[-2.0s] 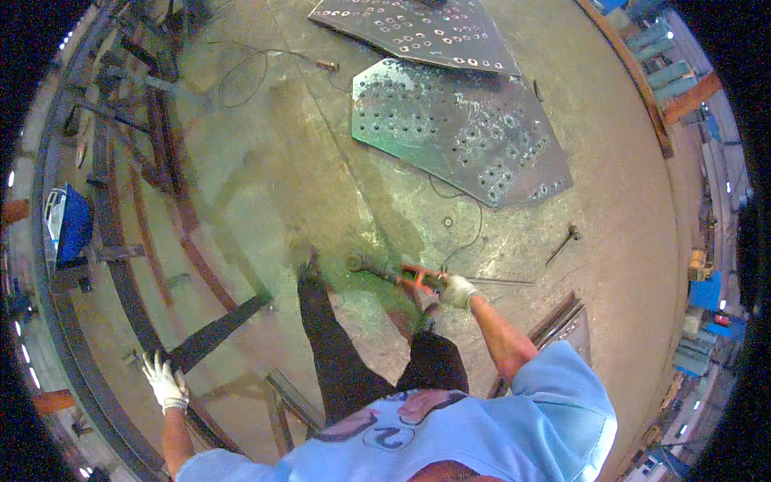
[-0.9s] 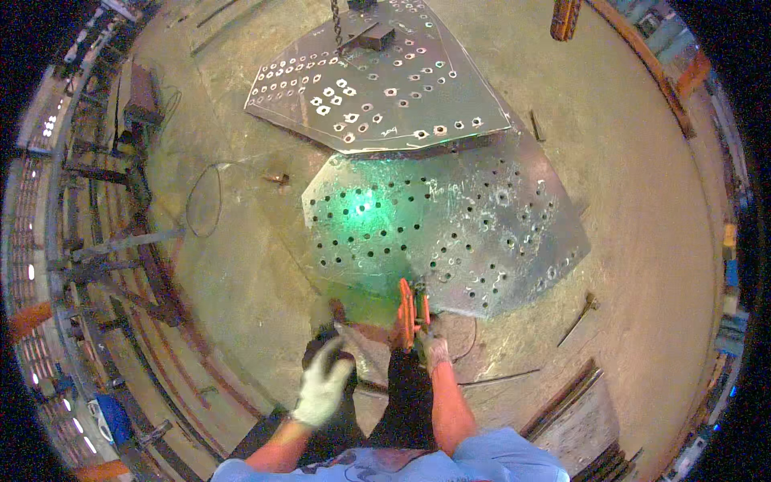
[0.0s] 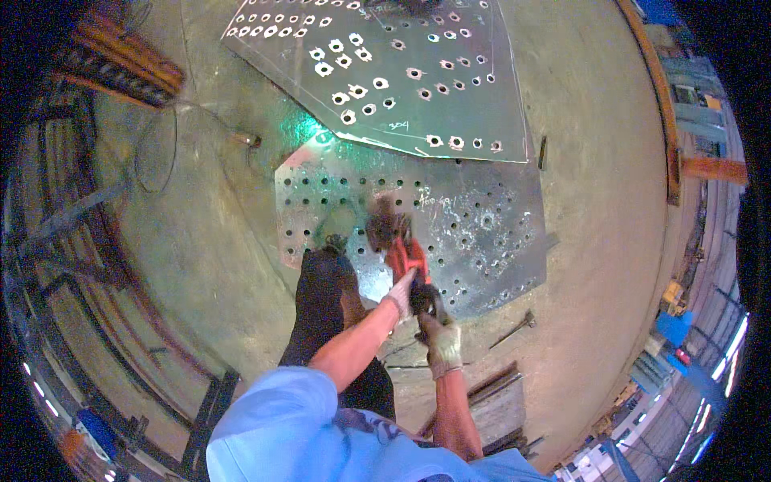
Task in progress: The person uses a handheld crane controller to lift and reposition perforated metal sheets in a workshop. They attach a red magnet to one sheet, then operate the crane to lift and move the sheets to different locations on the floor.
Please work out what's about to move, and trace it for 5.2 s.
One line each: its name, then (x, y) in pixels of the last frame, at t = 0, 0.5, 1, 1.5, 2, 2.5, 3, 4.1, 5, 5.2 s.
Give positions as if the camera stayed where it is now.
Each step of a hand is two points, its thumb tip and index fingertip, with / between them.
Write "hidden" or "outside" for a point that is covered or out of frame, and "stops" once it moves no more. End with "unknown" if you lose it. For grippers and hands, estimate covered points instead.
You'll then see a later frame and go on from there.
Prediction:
red plate lifting clamp: (410, 261) (442, 166) (437, 178) (441, 169) (456, 170) (443, 168) (443, 180) (436, 166) stops
left hand: (416, 267)/(426, 273) (412, 203)/(427, 218) (410, 202)/(436, 212) (419, 182)/(437, 188) (446, 140)/(430, 133) (460, 138)/(467, 116) (472, 154)/(463, 130) (430, 167)/(426, 154) (286, 204)/(257, 171) (270, 290)/(239, 269)
right hand: (423, 315)/(423, 313) (448, 214)/(449, 213) (437, 235)/(440, 235) (443, 222)/(445, 223) (443, 207)/(444, 208) (436, 205)/(438, 207) (433, 203)/(435, 203) (442, 212)/(446, 211) (433, 341)/(437, 344) (423, 377)/(420, 381)

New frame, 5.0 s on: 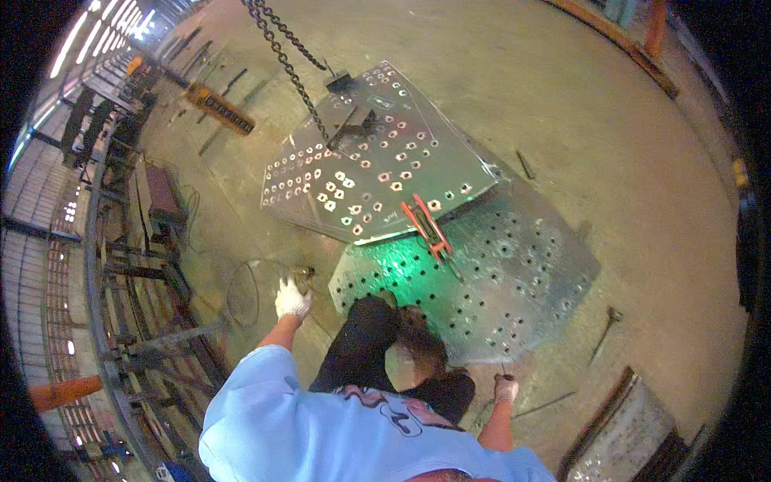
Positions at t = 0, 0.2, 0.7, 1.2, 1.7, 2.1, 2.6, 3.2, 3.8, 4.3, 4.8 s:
yellow crane pendant controller: (220, 108) (220, 108) (220, 108) (220, 108) (212, 114) (180, 131) (119, 120) (133, 95) (190, 106) (191, 100) (172, 109)
chain sling with rectangular link and plate hooks: (289, 66) (289, 66) (289, 66) (289, 66) (289, 66) (289, 66) (289, 66) (289, 66) (289, 66) (289, 66) (323, 52)
left hand: (308, 289)/(286, 274) (312, 347)/(290, 338) (296, 404)/(280, 399) (239, 391)/(238, 393) (175, 334)/(178, 337) (170, 219)/(176, 219) (157, 152)/(173, 147) (166, 124)/(169, 103) (190, 92)/(201, 86) (235, 28)/(250, 27) outside
right hand: (496, 375)/(504, 378) (502, 415)/(501, 421) (528, 410)/(527, 416) (354, 262)/(387, 249) (297, 119)/(350, 107) (246, 105)/(261, 93) (177, 82)/(172, 83) (168, 98)/(177, 92) (211, 115)/(207, 128) (205, 111)/(194, 127) (186, 114)/(168, 129)

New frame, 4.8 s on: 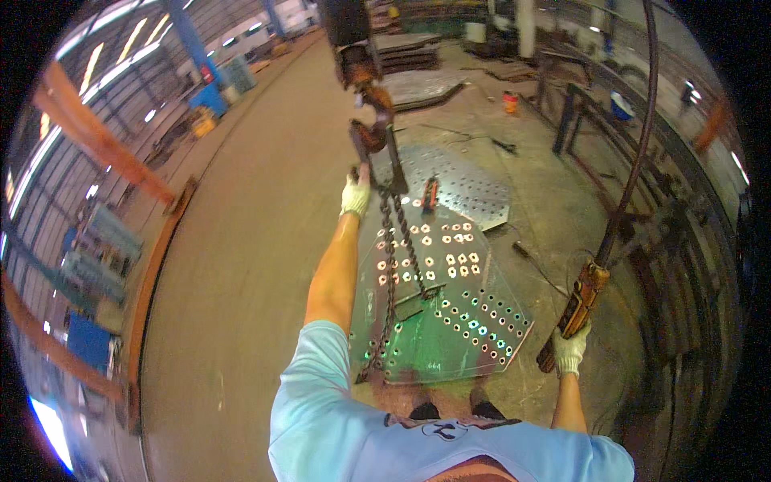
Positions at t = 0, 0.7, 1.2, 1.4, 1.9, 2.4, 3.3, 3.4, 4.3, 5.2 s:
yellow crane pendant controller: (575, 313) (560, 347) (553, 350) (555, 344) (562, 330) (559, 350) (574, 367) (567, 381) (387, 453) (482, 409)
chain sling with rectangular link and plate hooks: (393, 229) (391, 267) (433, 323) (420, 363) (395, 467) outside (428, 436) (416, 448) (346, 383) (346, 383)
left hand: (370, 169)/(360, 174) (390, 221)/(385, 234) (438, 326)/(424, 333) (417, 374)/(405, 384) outside outside (426, 445)/(428, 447) (395, 454)/(400, 455) outside (406, 410)/(406, 403)
right hand: (560, 332)/(590, 319) (545, 361)/(578, 354) (539, 361)/(572, 350) (544, 357)/(574, 341) (556, 333)/(583, 310) (548, 355)/(567, 328) (567, 357)/(590, 339) (565, 365)/(590, 348) (415, 434)/(432, 419) (476, 415)/(486, 395)

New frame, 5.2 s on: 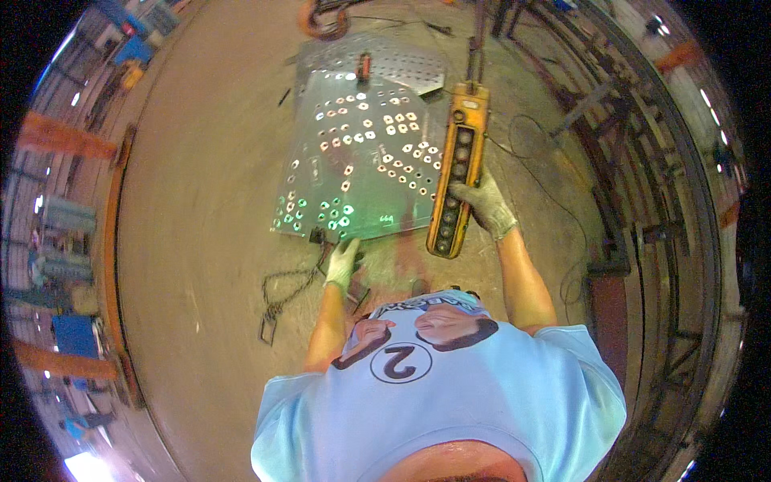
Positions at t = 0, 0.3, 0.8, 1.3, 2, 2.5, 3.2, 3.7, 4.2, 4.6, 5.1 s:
yellow crane pendant controller: (458, 169) (483, 151) (505, 122) (531, 105) (542, 92) (553, 89) (547, 79) (554, 63) (545, 39) (548, 34) (540, 20)
left hand: (356, 243)/(355, 241) (467, 198)/(469, 192) (498, 166)/(493, 161) (530, 159)/(515, 140) (552, 149)/(538, 128) (559, 145)/(546, 124) (559, 132)/(537, 112) (576, 117)/(551, 94) (571, 91)/(547, 71) (568, 83)/(550, 63) (550, 60)/(535, 54)
right hand: (453, 188)/(458, 164) (480, 160)/(486, 143) (503, 127)/(510, 119) (527, 109)/(528, 101) (542, 97)/(540, 86) (551, 97)/(550, 84) (550, 87)/(547, 74) (560, 75)/(551, 58) (550, 47)/(543, 34) (549, 41)/(547, 29) (534, 26)/(531, 17)

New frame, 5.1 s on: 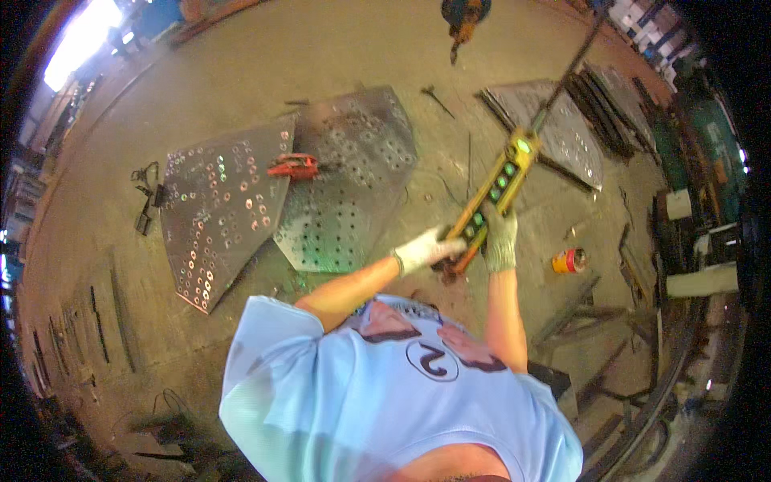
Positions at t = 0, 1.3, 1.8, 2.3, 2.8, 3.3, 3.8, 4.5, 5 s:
red plate lifting clamp: (296, 167) (296, 167) (296, 167) (296, 167) (296, 167) (266, 188) stops
yellow crane pendant controller: (490, 202) (468, 176) (435, 166) (415, 127) (404, 98) (387, 112) (408, 114) (435, 123) (427, 123)
crane hook with pulley block: (463, 17) (463, 17) (463, 17) (463, 17) (463, 17) (463, 17) (463, 17) (365, 105) (317, 124)
left hand: (457, 248)/(450, 236) (407, 216)/(394, 220) (343, 235)/(335, 242) (327, 225)/(318, 236) (319, 192)/(305, 199) (291, 189)/(283, 198) (319, 170)/(303, 177) (361, 141)/(351, 136) (329, 155)/(325, 154)
right hand: (476, 203)/(485, 196) (446, 182)/(461, 174) (427, 178)/(444, 172) (408, 151)/(427, 142) (404, 121)/(420, 109) (402, 101)/(413, 91) (420, 103)/(430, 95) (444, 117)/(448, 113) (436, 110)/(450, 106)

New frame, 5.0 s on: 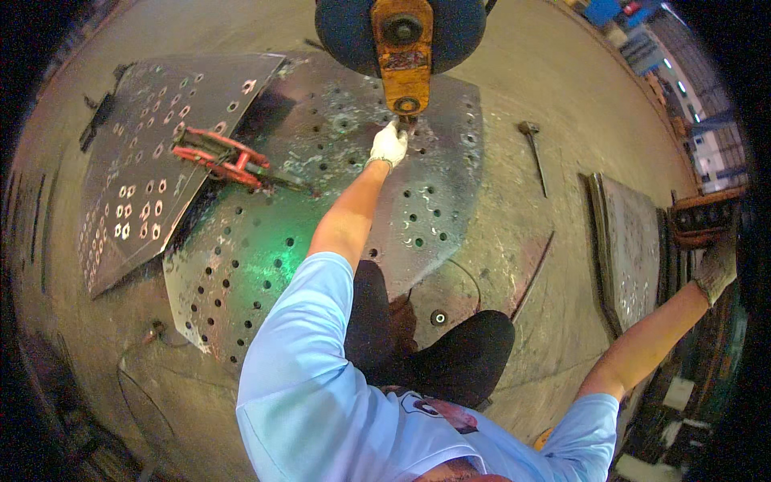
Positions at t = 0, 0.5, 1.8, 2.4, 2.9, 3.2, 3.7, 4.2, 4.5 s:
yellow crane pendant controller: (711, 218) hidden (343, 144) stops
crane hook with pulley block: (402, 46) (274, 71) (374, 57) (377, 50) (346, 46) (339, 51) (339, 55) (340, 59) (334, 65)
left hand: (405, 129)/(400, 124) (327, 137)/(319, 137) (334, 165)/(329, 153) (322, 184)/(304, 180) (287, 156)/(283, 166) (300, 161)/(287, 171) (303, 167)/(282, 180) (309, 165)/(289, 170) (305, 169)/(295, 168)

